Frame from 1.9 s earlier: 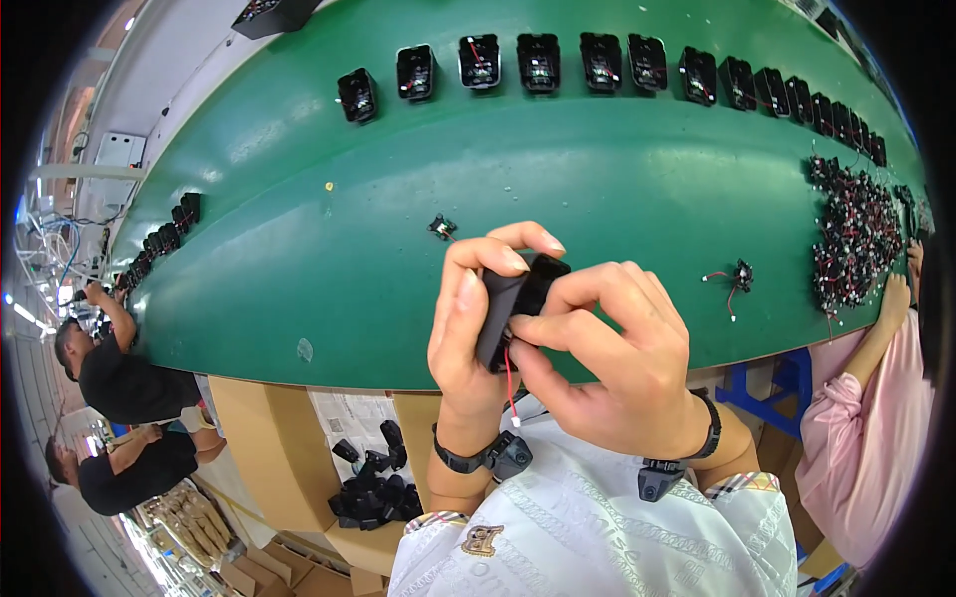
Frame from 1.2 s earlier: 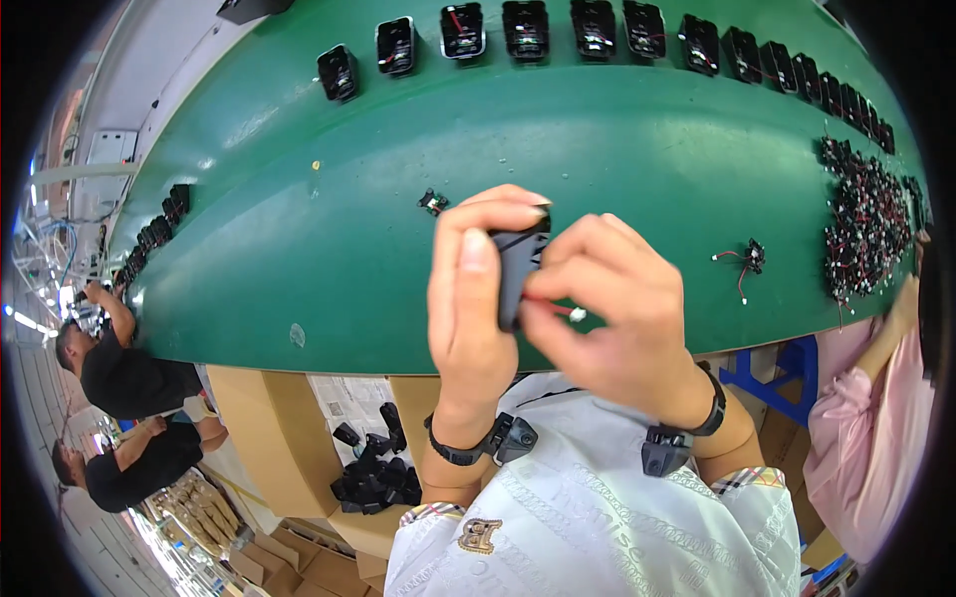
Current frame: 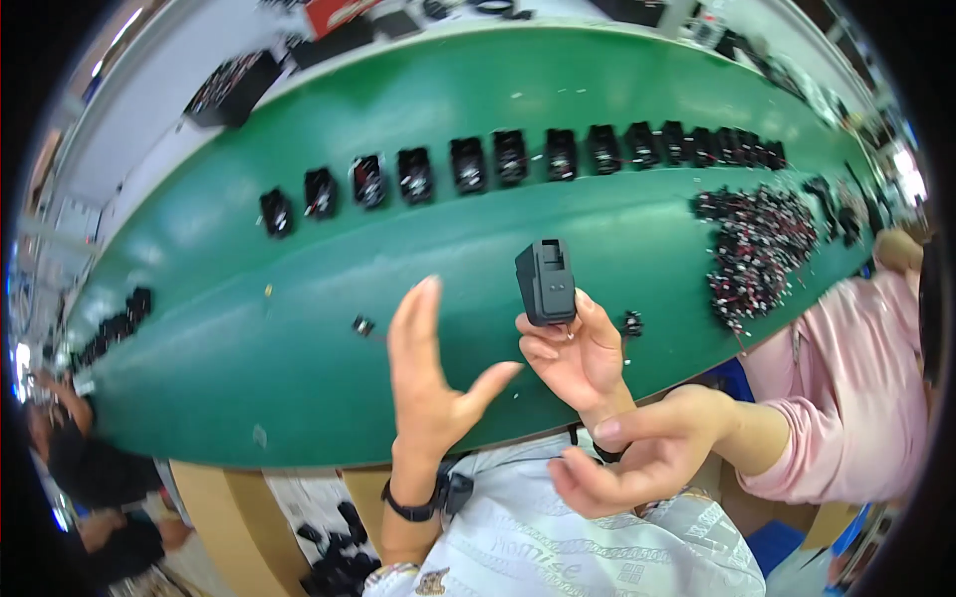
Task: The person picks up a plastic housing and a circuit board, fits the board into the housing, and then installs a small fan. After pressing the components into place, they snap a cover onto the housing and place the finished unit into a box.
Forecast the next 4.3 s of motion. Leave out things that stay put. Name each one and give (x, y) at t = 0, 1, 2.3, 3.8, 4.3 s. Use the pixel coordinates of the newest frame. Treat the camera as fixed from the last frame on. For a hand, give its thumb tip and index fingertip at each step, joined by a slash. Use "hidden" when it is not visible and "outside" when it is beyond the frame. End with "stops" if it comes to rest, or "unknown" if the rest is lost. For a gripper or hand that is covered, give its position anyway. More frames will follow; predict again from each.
black plastic housing: (547, 282) (544, 255) hidden (220, 237) (220, 237)
small circuit board with red wire: (363, 325) (363, 325) hidden (471, 283) (487, 273)
left hand: (508, 367)/(436, 283) (450, 362)/(443, 344) (459, 384)/(440, 353) (388, 494)/(376, 489) (388, 471)/(377, 467)
right hand: (579, 302)/(576, 323) (584, 271)/(568, 289) (220, 251)/(228, 242) (478, 279)/(466, 273) (481, 272)/(480, 264)

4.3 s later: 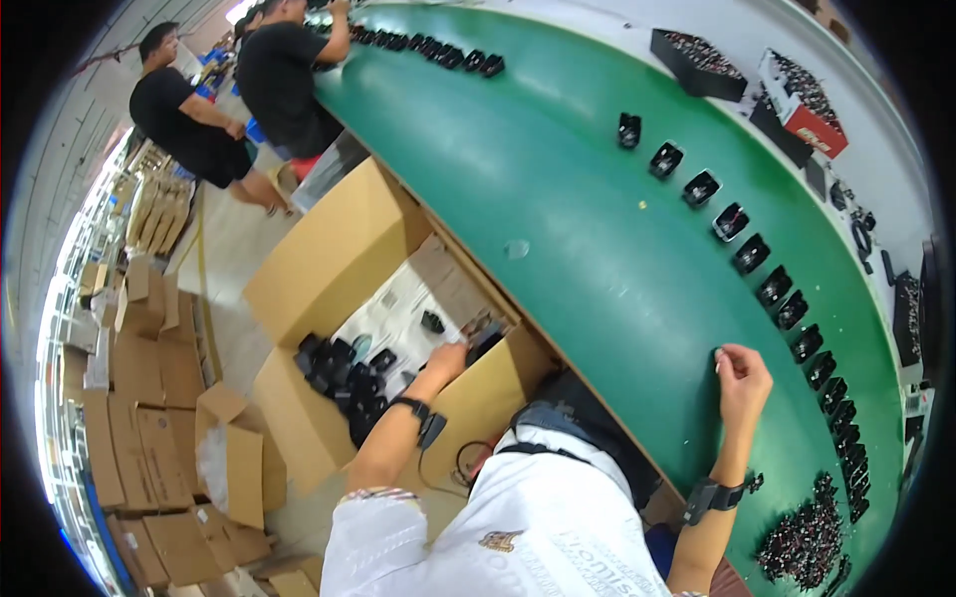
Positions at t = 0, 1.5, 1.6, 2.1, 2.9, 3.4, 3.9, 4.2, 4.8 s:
black plastic housing: hidden (692, 375) (686, 376) (688, 407) (684, 412) (691, 419) (704, 427) (706, 420) (703, 414)
small circuit board with red wire: (717, 358) (719, 415) (715, 413) (700, 418) (692, 419) (703, 430) (701, 442) (702, 439) (697, 428)
left hand: (466, 363)/(462, 351) (693, 341)/(695, 372) (688, 336)/(692, 373) (693, 347)/(694, 397) (701, 376)/(705, 409) (709, 387)/(711, 414) (711, 404)/(721, 411) (708, 399)/(722, 398) (706, 395)/(714, 395)
right hand: (723, 353)/(727, 349) (723, 407)/(709, 411) (722, 409)/(708, 411) (693, 431)/(708, 433) (686, 438)/(701, 426) (696, 445)/(708, 434) (688, 455)/(708, 446) (695, 450)/(708, 448) (689, 442)/(705, 434)

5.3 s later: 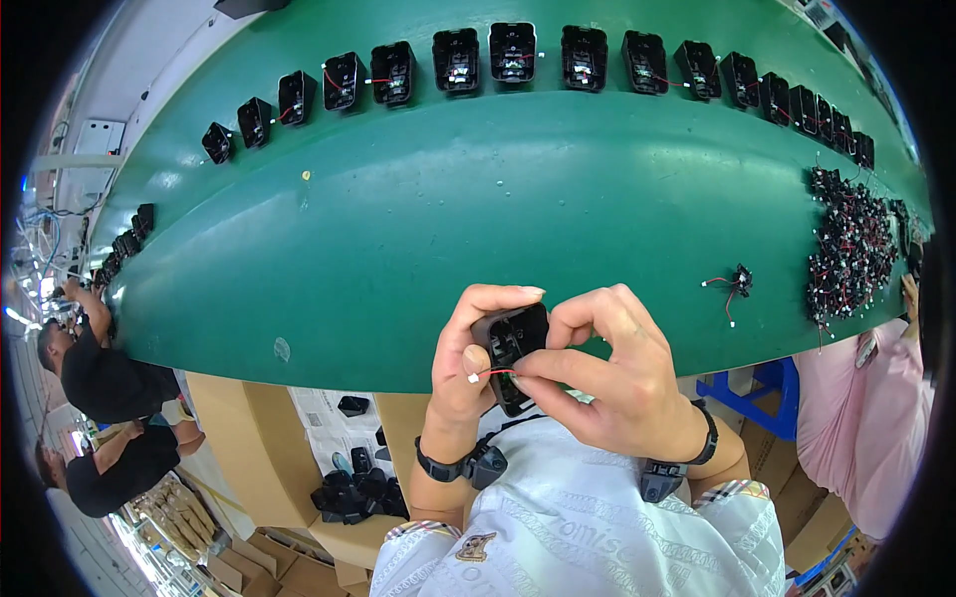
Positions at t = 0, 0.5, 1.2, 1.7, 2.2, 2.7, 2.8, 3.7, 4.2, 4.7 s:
black plastic housing: (515, 355) (502, 350) (536, 320) (559, 305) (548, 312) (536, 328) (528, 347) (498, 335) (542, 310) (557, 336)
left hand: (469, 362)/(523, 290) (437, 347)/(517, 283) (496, 291)/(539, 258) (518, 288)/(528, 302) (523, 303)/(519, 305) (517, 354)/(519, 287) (496, 353)/(520, 273) (456, 314)/(519, 282) (517, 268)/(510, 253) (533, 280)/(510, 290)
right hand: (539, 374)/(537, 363) (537, 396)/(519, 364) (558, 366)/(561, 326) (611, 317)/(570, 284) (598, 324)/(564, 282) (580, 373)/(572, 318) (560, 401)/(560, 355) (525, 362)/(513, 354) (558, 359)/(552, 322) (612, 330)/(552, 332)

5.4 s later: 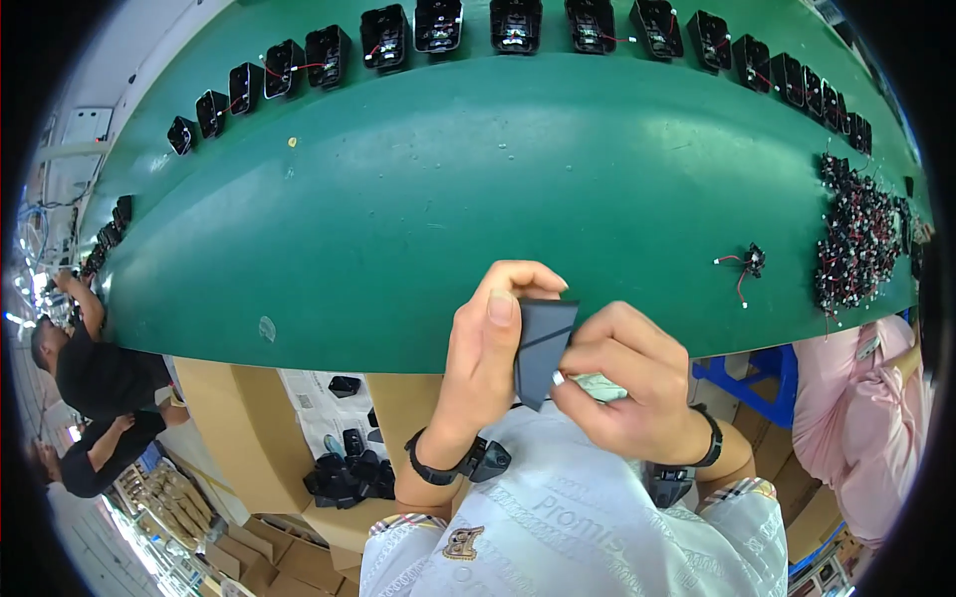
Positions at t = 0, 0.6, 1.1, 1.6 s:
black plastic housing: (542, 348) (516, 290) (504, 270) (567, 265)
left hand: (503, 294)/(549, 276) (452, 260)/(533, 225) (416, 250)/(492, 182) (577, 218)/(557, 213)
right hand: (557, 373)/(563, 365) (532, 320)/(543, 314) (533, 315)/(525, 294) (584, 337)/(588, 292)

